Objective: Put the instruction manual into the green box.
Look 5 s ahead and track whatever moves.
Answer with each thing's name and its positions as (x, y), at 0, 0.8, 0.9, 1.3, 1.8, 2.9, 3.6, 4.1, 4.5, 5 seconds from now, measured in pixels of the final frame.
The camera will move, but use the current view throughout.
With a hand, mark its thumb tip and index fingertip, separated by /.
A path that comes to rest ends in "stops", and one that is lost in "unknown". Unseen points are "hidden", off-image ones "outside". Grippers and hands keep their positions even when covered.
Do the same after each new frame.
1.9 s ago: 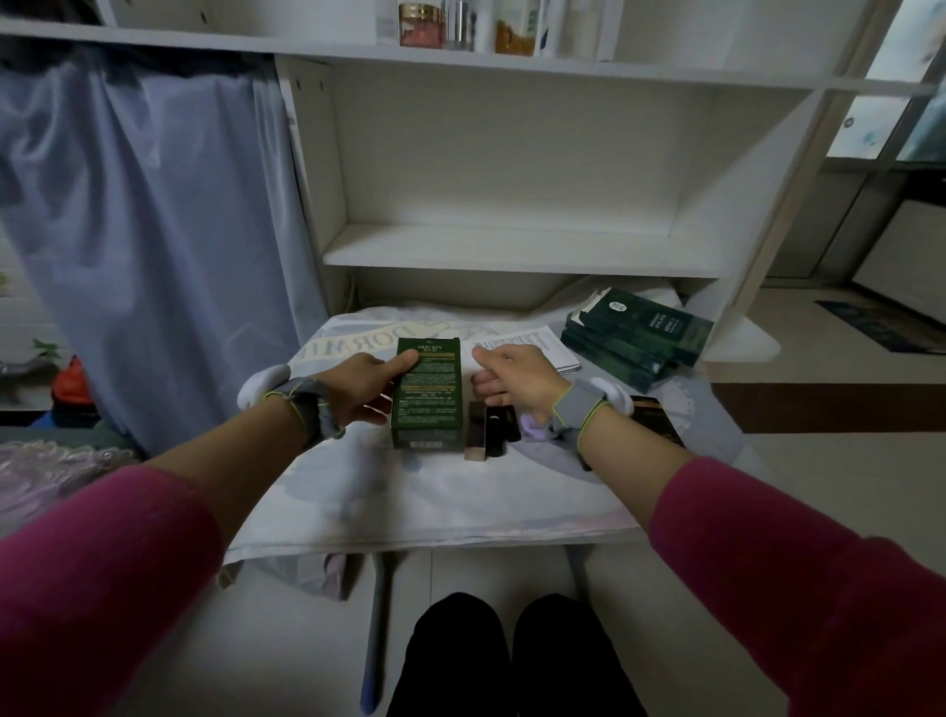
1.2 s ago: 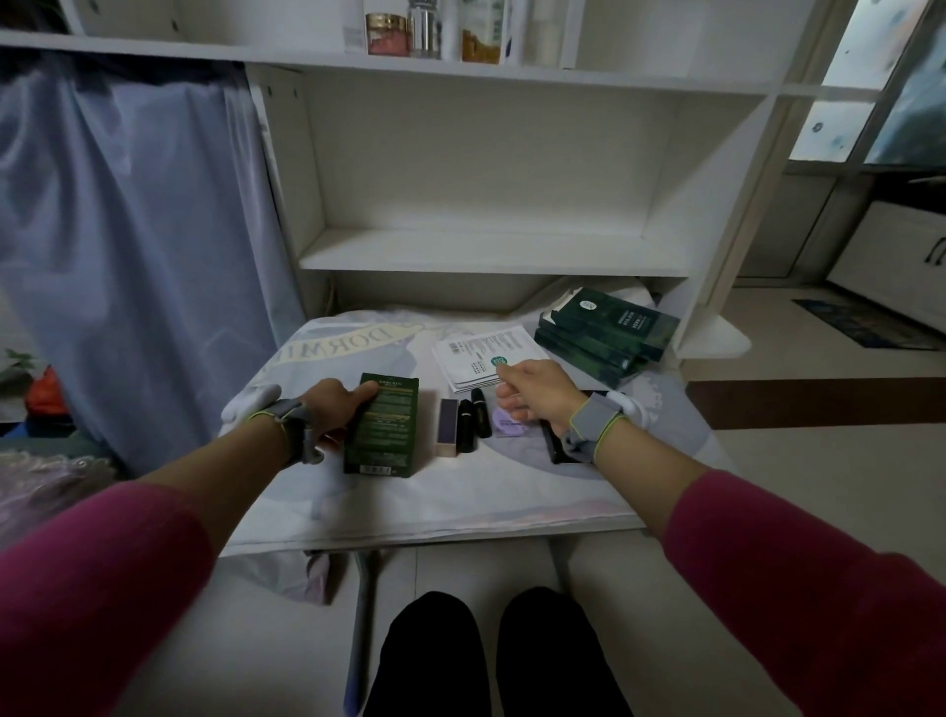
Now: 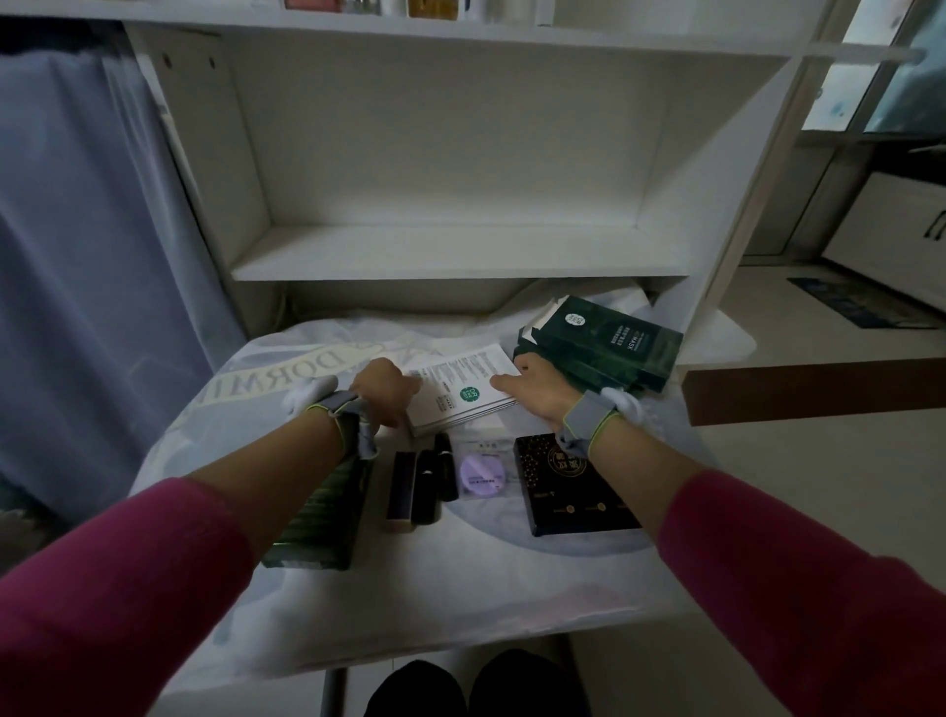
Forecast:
white printed paper packets: (460, 387) (462, 380) (461, 378) (454, 362) (443, 369) (447, 344) (450, 347) (505, 331) (540, 294) (540, 274)
dark green face mask box: (609, 337) (609, 337) (609, 337) (609, 337) (609, 337) (609, 337) (609, 337) (609, 337) (609, 337) (582, 340)
left hand: (412, 382)/(410, 391) (423, 392)/(424, 374) (421, 388)/(422, 363) (403, 370)/(409, 343) (396, 377)/(399, 351) (406, 315)/(402, 317) (468, 334)/(455, 334) (487, 329)/(474, 329) (497, 313)/(482, 312) (491, 307)/(476, 304)
right hand: (496, 378)/(503, 381) (497, 375)/(512, 382) (493, 375)/(504, 373) (479, 368)/(501, 349) (479, 373)/(490, 350) (483, 361)/(475, 353) (478, 358)/(476, 344) (523, 337)/(518, 337) (573, 312)/(582, 320) (552, 359)/(599, 307)

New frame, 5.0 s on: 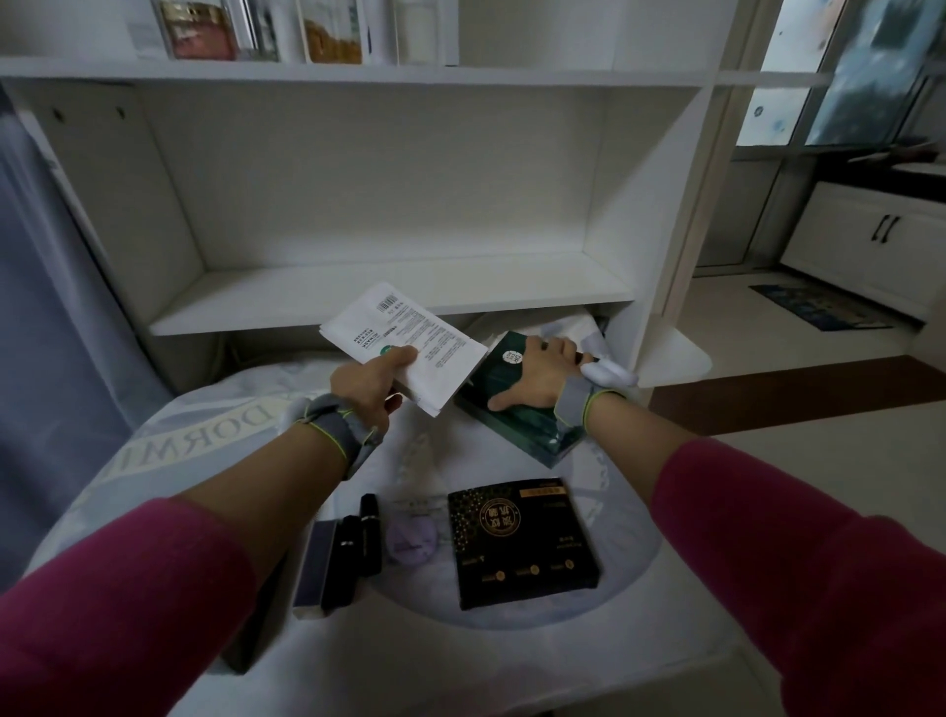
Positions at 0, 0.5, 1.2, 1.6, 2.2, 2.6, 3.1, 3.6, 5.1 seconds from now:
white printed paper packets: (404, 344) (392, 336) (348, 307) (319, 276) (340, 273) (347, 276) (350, 270) (342, 255) (404, 275)
dark green face mask box: (525, 377) (516, 380) (465, 390) (449, 381) (446, 407) (449, 410) (453, 414) stops
left hand: (414, 356)/(400, 353) (402, 347)/(388, 342) (369, 325)/(363, 318) (346, 300)/(349, 288) (360, 301)/(356, 282) (364, 304)/(364, 282) (366, 303)/(359, 283) (362, 291)/(351, 273) (407, 317)/(401, 296)
right hand: (488, 403)/(536, 344) (488, 414)/(533, 348) (416, 437)/(482, 333) (380, 412)/(497, 323) (379, 404)/(493, 343) (462, 327)/(486, 347) (508, 328)/(496, 352) (492, 340)/(470, 337) (497, 325)/(489, 341)

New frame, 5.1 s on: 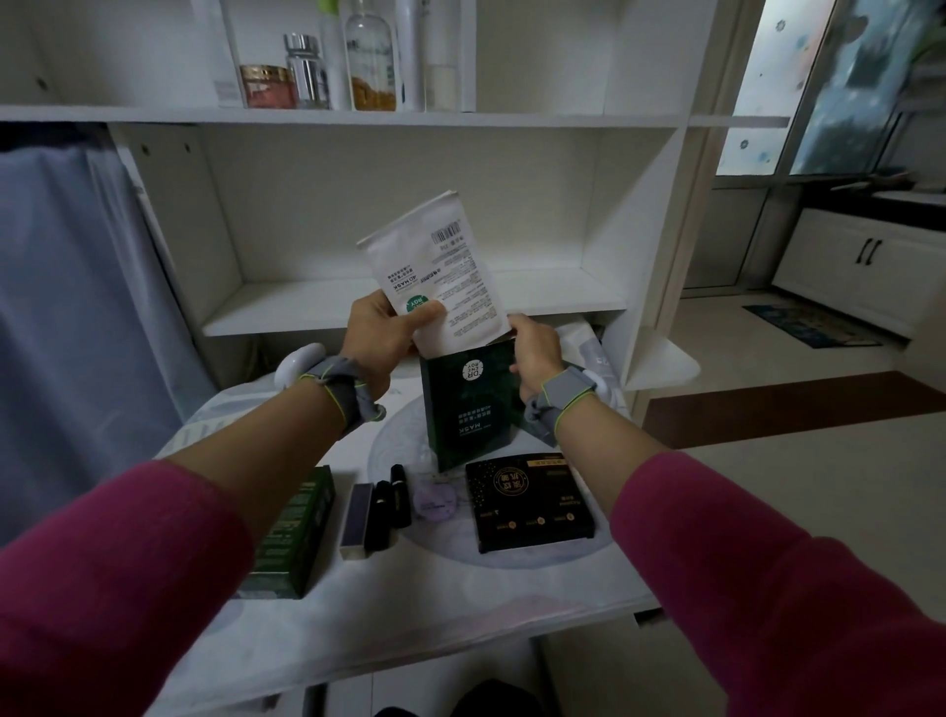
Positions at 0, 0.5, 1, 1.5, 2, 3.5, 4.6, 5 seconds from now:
white printed paper packets: (435, 275) (444, 278) (448, 281) (447, 283) (466, 320) hidden hidden hidden
left hand: (437, 308)/(431, 293) (447, 310)/(439, 294) (450, 312)/(442, 296) (447, 310)/(442, 291) (452, 332)/(445, 321) (442, 343)/(438, 333) (438, 351)/(440, 340) (440, 359)/(449, 343)
right hand: (507, 319)/(502, 332) (507, 339)/(496, 340) (508, 338)/(494, 335) (518, 331)/(498, 330) (512, 337)/(502, 334) (507, 334)/(496, 315) (493, 331)/(498, 327) (484, 341)/(479, 337)

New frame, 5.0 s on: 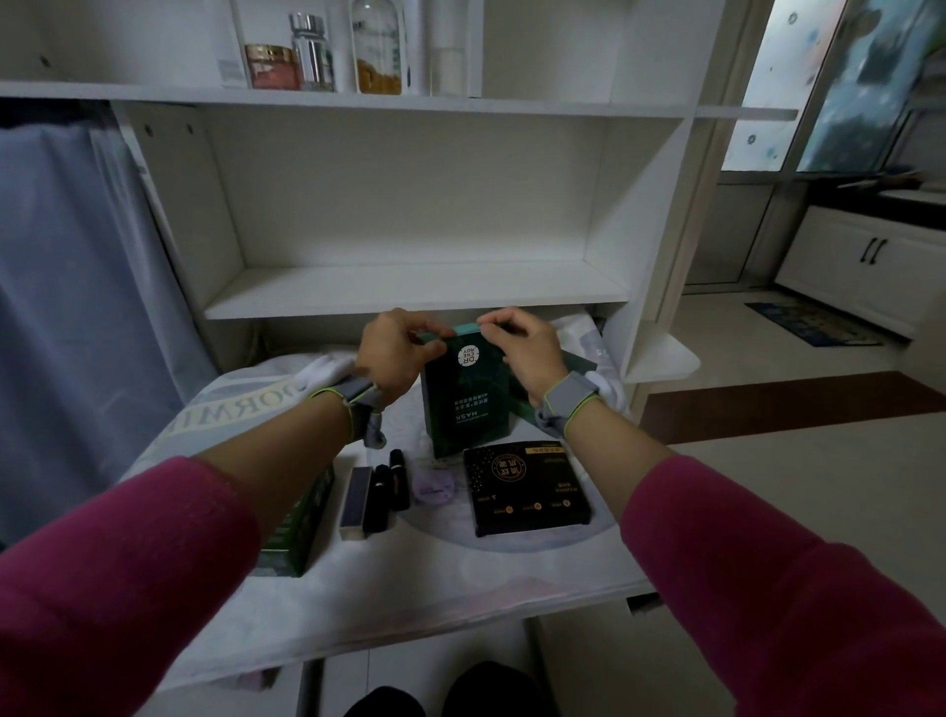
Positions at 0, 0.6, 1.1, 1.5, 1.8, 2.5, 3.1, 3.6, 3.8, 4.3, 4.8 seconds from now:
dark green face mask box: (467, 387) (468, 386) (463, 360) (430, 391) (430, 401) (432, 404) (434, 399) (433, 399) (432, 398) (439, 332) (500, 377)
stack of dark green face mask boxes: (535, 389) (535, 389) (535, 389) (521, 365) (520, 363) (515, 368) (514, 381) (512, 381) (508, 376) (514, 384) (520, 409)
left hand: (440, 345)/(450, 329) (439, 398)/(426, 376) (430, 374)/(428, 365) (397, 388)/(398, 391) (395, 394)/(383, 407) (404, 389)/(392, 406) (415, 389)/(402, 404) (412, 389)/(399, 405) (412, 388)/(399, 404) (404, 319)/(410, 332) (477, 358)/(471, 386)
right hand: (485, 328)/(480, 324) (494, 394)/(494, 372) (494, 365)/(494, 356) (514, 359)/(525, 347) (517, 366)/(560, 345) (504, 373)/(564, 358) (508, 360)/(533, 384) (513, 356)/(532, 373) (512, 366)/(534, 376) (530, 340)/(524, 365) (503, 335)/(514, 351)

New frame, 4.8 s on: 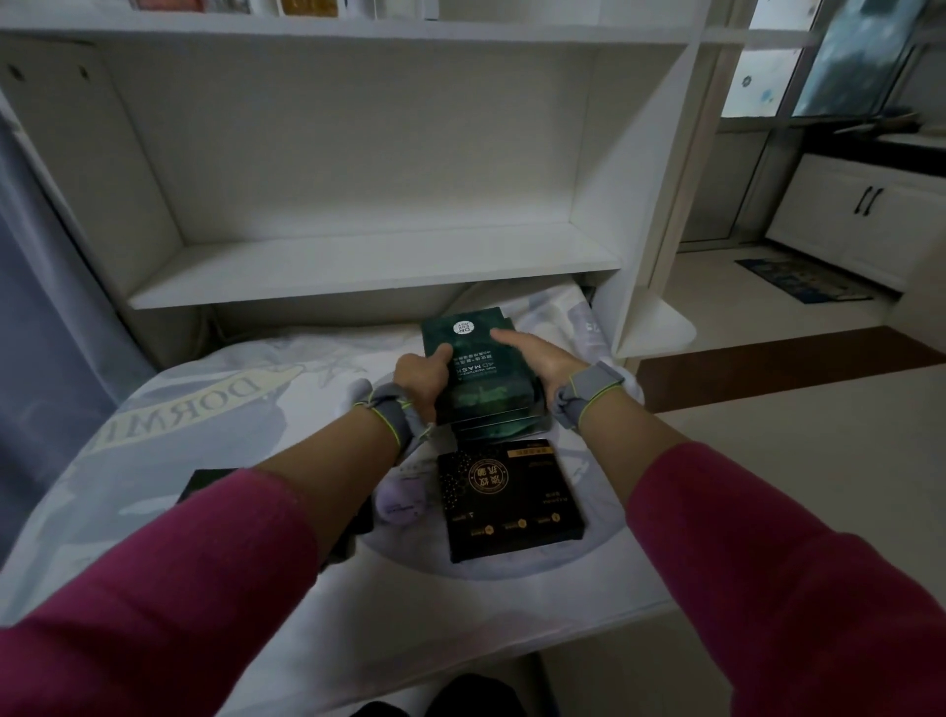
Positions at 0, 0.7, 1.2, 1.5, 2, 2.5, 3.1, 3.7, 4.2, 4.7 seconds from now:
dark green face mask box: (477, 365) (416, 347) (417, 369) (420, 369) (399, 346) (323, 277) (240, 234) (213, 235) (210, 231) (202, 228)
stack of dark green face mask boxes: (495, 423) (415, 267) (410, 288) (414, 289) (391, 260) (319, 277) (250, 292) (224, 279) (223, 273) (215, 269)
left hand: (449, 345)/(444, 377) (402, 369)/(394, 322) (398, 391)/(396, 330) (399, 403)/(397, 341) (374, 379)/(362, 312) (301, 285)/(292, 260) (206, 209)/(230, 253) (174, 202)/(204, 244) (160, 220)/(207, 244) (156, 220)/(195, 241)
right hand: (477, 318)/(493, 334) (439, 358)/(439, 314) (449, 386)/(440, 328) (444, 406)/(445, 347) (420, 377)/(421, 320) (351, 287)/(353, 286) (278, 218)/(279, 252) (254, 230)/(259, 246) (222, 248)/(226, 259) (250, 266)/(248, 266)

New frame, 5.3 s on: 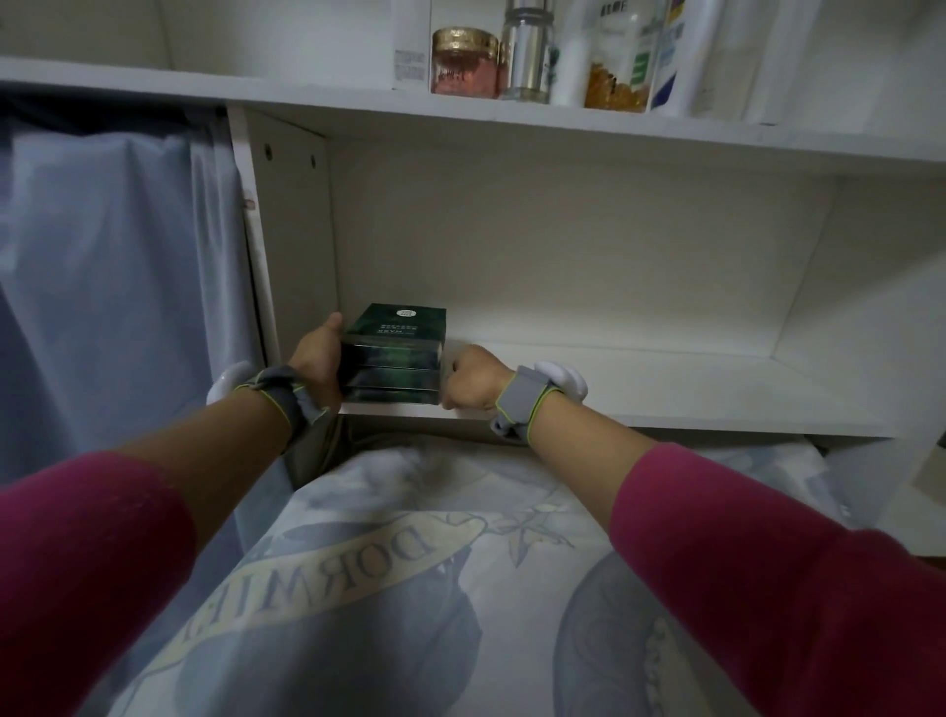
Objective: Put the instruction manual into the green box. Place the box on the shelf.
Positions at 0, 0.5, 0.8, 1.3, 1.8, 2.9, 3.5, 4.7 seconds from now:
green carton with printed text: outside outside outside outside outside outside outside (540, 632)
black box with gold print: outside outside outside outside outside (763, 705) (750, 693) (731, 657)
left hand: (336, 314)/(362, 349) (353, 334)/(363, 353) (415, 348)/(425, 374) (590, 493)/(615, 546) outside outside/(416, 687) outside (588, 639)/(541, 655)
right hand: (448, 398)/(457, 391) (522, 381)/(515, 375) (595, 400)/(577, 389) (786, 571)/(741, 534) outside outside/(858, 703) outside (832, 706)/outside

